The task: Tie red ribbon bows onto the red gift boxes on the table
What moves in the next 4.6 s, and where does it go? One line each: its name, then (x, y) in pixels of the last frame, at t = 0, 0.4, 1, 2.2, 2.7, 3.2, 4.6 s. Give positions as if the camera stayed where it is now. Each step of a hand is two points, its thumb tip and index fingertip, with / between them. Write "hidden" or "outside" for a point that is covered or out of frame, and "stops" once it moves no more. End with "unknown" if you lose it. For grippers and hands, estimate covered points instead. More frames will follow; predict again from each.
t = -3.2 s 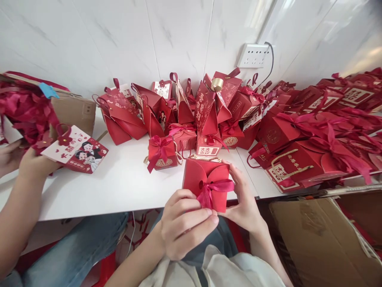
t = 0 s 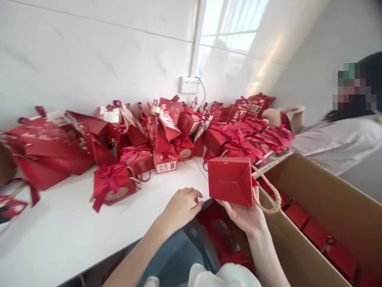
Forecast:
red gift box with ribbon bow and rope handle: (230, 182) (265, 188) (355, 218) hidden hidden hidden hidden
red gift box with ribbon bow and rope handle: (115, 184) (115, 184) (115, 184) (115, 184) (115, 184) (115, 184) (139, 199)
left hand: (199, 199)/(202, 201) (231, 204)/(231, 206) (253, 197)/(261, 186) (258, 200)/(261, 188) (260, 211)/(268, 194) (94, 204)/(100, 196) outside
right hand: (255, 182)/(227, 179) (279, 191)/(248, 189) (347, 228)/outside unknown

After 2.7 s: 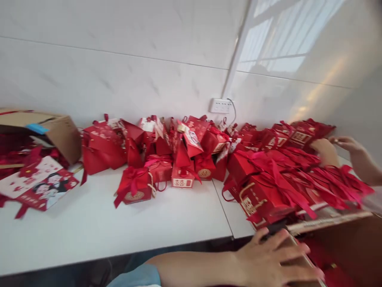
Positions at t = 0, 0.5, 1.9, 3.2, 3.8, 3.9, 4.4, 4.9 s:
red gift box with ribbon bow and rope handle: (135, 186) (135, 186) (149, 208) (156, 211) (152, 209) (151, 209) (147, 208) (146, 208)
left hand: outside/(315, 268) (114, 200)/(120, 195) (54, 204)/(49, 211) (145, 200)/(147, 203) (136, 194)/(134, 198) (132, 192)/(131, 195) (105, 187)/(110, 194) (101, 187)/(105, 199)

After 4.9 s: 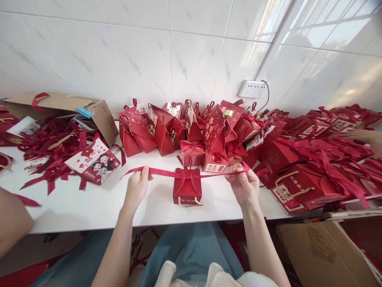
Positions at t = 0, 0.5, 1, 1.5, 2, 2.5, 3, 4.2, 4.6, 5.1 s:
left hand: (149, 166)/(151, 176) (163, 148)/(160, 156) (182, 145)/(182, 143) (185, 141)/(185, 148) (183, 133)/(182, 140) (191, 150)/(196, 152) (190, 156)/(192, 158) (176, 179)/(173, 185) (178, 186)/(169, 194) (178, 184)/(165, 192)
right hand: (240, 172)/(236, 171) (217, 147)/(211, 145) (194, 141)/(192, 144) (182, 146)/(189, 148) (190, 162)/(186, 163) (191, 159)/(190, 153) (198, 149)/(192, 152) (205, 178)/(207, 182) (200, 184)/(205, 190) (200, 182)/(206, 187)

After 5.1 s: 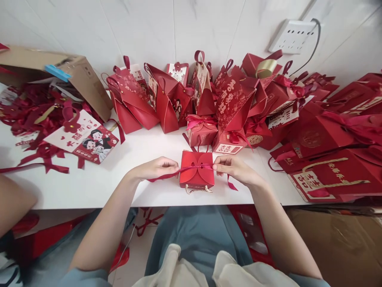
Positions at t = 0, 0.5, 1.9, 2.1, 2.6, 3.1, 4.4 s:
red gift box with ribbon bow and rope handle: (197, 171) (197, 168) (194, 176) (194, 176) (194, 178) (195, 178) (199, 183)
left hand: (183, 169)/(168, 176) (182, 168)/(171, 174) (178, 165)/(174, 169) (177, 160)/(176, 164) (193, 159)/(190, 166) (197, 154)/(190, 151) (201, 162)/(193, 164)
right hand: (211, 166)/(216, 172) (211, 167)/(218, 174) (198, 162)/(190, 161) (198, 161)/(189, 161) (195, 163)/(189, 162) (195, 165)/(200, 155) unknown

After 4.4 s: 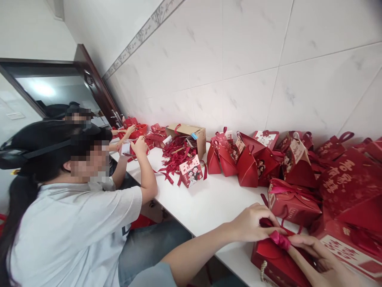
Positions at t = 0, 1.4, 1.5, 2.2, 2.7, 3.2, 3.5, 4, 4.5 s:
red gift box with ribbon bow and rope handle: (281, 260) (286, 258) (288, 255) (286, 258) (284, 251) (287, 257) stops
left hand: (289, 233)/(275, 230) (285, 238)/(287, 244) (287, 239)/(289, 247) (285, 233)/(288, 245) (273, 226)/(272, 237) (270, 233)/(268, 241) (270, 235)/(266, 242) (263, 229)/(260, 237) (271, 234)/(261, 240)

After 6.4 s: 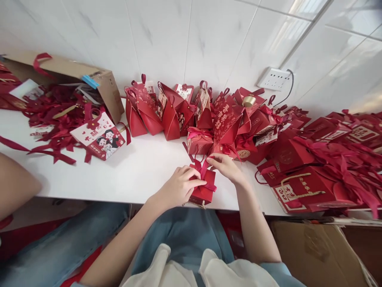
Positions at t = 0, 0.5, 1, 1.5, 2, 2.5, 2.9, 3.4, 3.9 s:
left hand: (192, 185)/(206, 186) (192, 185)/(206, 190) (189, 181)/(181, 189) (188, 179)/(178, 186) (186, 165)/(185, 171) (202, 164)/(200, 170) (204, 175)/(205, 171) (191, 178)/(193, 175) (183, 178)/(185, 178)
right hand: (205, 160)/(209, 166) (202, 159)/(206, 165) (213, 189)/(219, 204) (214, 183)/(220, 197) (223, 186)/(221, 184) (204, 165)/(204, 168) (200, 167)/(199, 168) (235, 178)/(229, 179) (214, 187)/(217, 173)

